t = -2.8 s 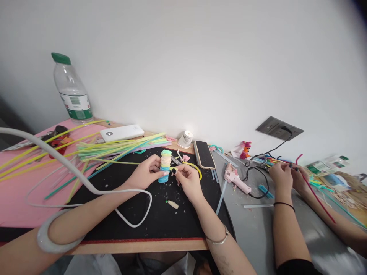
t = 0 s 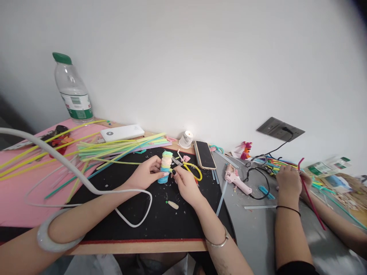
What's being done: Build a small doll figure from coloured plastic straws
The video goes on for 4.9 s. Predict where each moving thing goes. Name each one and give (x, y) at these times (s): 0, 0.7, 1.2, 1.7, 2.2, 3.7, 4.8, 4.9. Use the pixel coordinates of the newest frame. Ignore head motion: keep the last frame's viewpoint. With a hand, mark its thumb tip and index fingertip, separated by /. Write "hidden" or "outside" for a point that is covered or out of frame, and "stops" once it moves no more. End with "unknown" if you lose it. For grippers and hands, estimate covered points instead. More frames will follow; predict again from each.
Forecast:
small cream doll arm piece: (173, 205) (173, 205) (173, 205) (173, 205) (173, 205) (172, 204) (189, 164) (189, 164)
long yellow-green fuzzy straw: (118, 162) (118, 162) (118, 162) (118, 162) (118, 162) (118, 162) (144, 150) (141, 142)
left hand: (169, 173)/(164, 168) (168, 174)/(163, 169) (169, 173)/(163, 168) (168, 172)/(166, 164) (169, 174)/(165, 168) (167, 175)/(167, 163) (143, 150)/(143, 154) (139, 145)/(140, 148)
right hand: (175, 172)/(174, 180) (175, 173)/(173, 180) (174, 172)/(174, 179) (177, 169)/(178, 177) (175, 172)/(175, 179) (175, 201)/(174, 198) (191, 165)/(191, 165) (192, 164)/(192, 164)

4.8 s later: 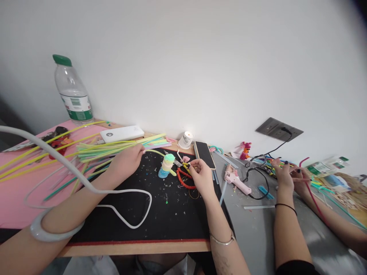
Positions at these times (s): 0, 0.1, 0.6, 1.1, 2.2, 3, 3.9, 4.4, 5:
blue, cream and green doll figure: (166, 166) (166, 166) (166, 166) (166, 166) (166, 166) (166, 166) (166, 166) (171, 160) (172, 153)
small cream doll arm piece: (189, 164) (189, 164) (193, 160) (189, 162) (172, 182) (160, 162) (160, 160) (156, 153) (150, 149)
long yellow-green fuzzy straw: (143, 151) (140, 143) (160, 160) hidden (160, 185) (161, 193) (169, 204) (172, 208) (183, 214)
left hand: (142, 151)/(142, 154) (138, 146)/(140, 148) (155, 162)/(158, 162) unknown
right hand: (191, 166)/(191, 166) (191, 165)/(191, 164) (193, 163)/(194, 157) (191, 166)/(190, 160) (174, 178)/(168, 180) (187, 165)/(180, 164) (191, 161)/(186, 166) (171, 167)/(174, 163) (165, 167)/(165, 157)

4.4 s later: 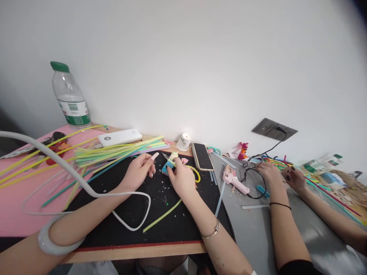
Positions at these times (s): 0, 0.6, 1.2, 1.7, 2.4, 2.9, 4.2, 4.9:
blue, cream and green doll figure: (170, 163) (170, 155) (166, 164) stops
small cream doll arm piece: (155, 156) (149, 152) (156, 158) (159, 164) (162, 164) (161, 165) (161, 164) (159, 162)
long yellow-green fuzzy straw: (171, 210) (182, 216) (185, 215) (183, 214) (183, 215) (183, 217) (184, 215) (167, 200)
left hand: (156, 157)/(154, 163) (151, 152)/(150, 158) (158, 159)/(158, 160) (162, 164)/(163, 165) (164, 167)/(165, 166) (163, 165)/(163, 163) (162, 165)/(162, 166) (161, 162)/(155, 171)
right hand: (170, 169)/(172, 165) (164, 170)/(164, 160) (173, 166)/(167, 164) (168, 167)/(166, 171) (168, 166)/(167, 170) (168, 167)/(162, 167) (166, 168)/(169, 175) (233, 180)/(234, 172)

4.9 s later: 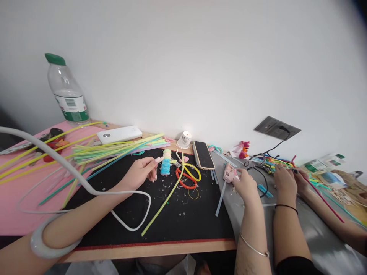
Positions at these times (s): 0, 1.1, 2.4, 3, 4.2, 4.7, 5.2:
pink hot glue gun: (232, 176) hidden (183, 169) (181, 171) (179, 172) (178, 172) (181, 171)

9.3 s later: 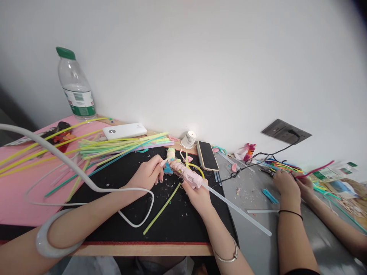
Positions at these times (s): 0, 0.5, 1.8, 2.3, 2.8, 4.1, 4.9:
long yellow-green fuzzy straw: (169, 199) (169, 199) (169, 199) (169, 199) (169, 199) (169, 199) (193, 208)
pink hot glue gun: (188, 173) (188, 173) (189, 174) (188, 173) (191, 173) (238, 184) (238, 184)
right hand: (183, 179)/(180, 176) (184, 179)/(181, 176) (184, 179)/(180, 170) (184, 180)/(181, 177) (187, 178)/(183, 170) (201, 167)/(198, 168) (182, 163)/(179, 169)

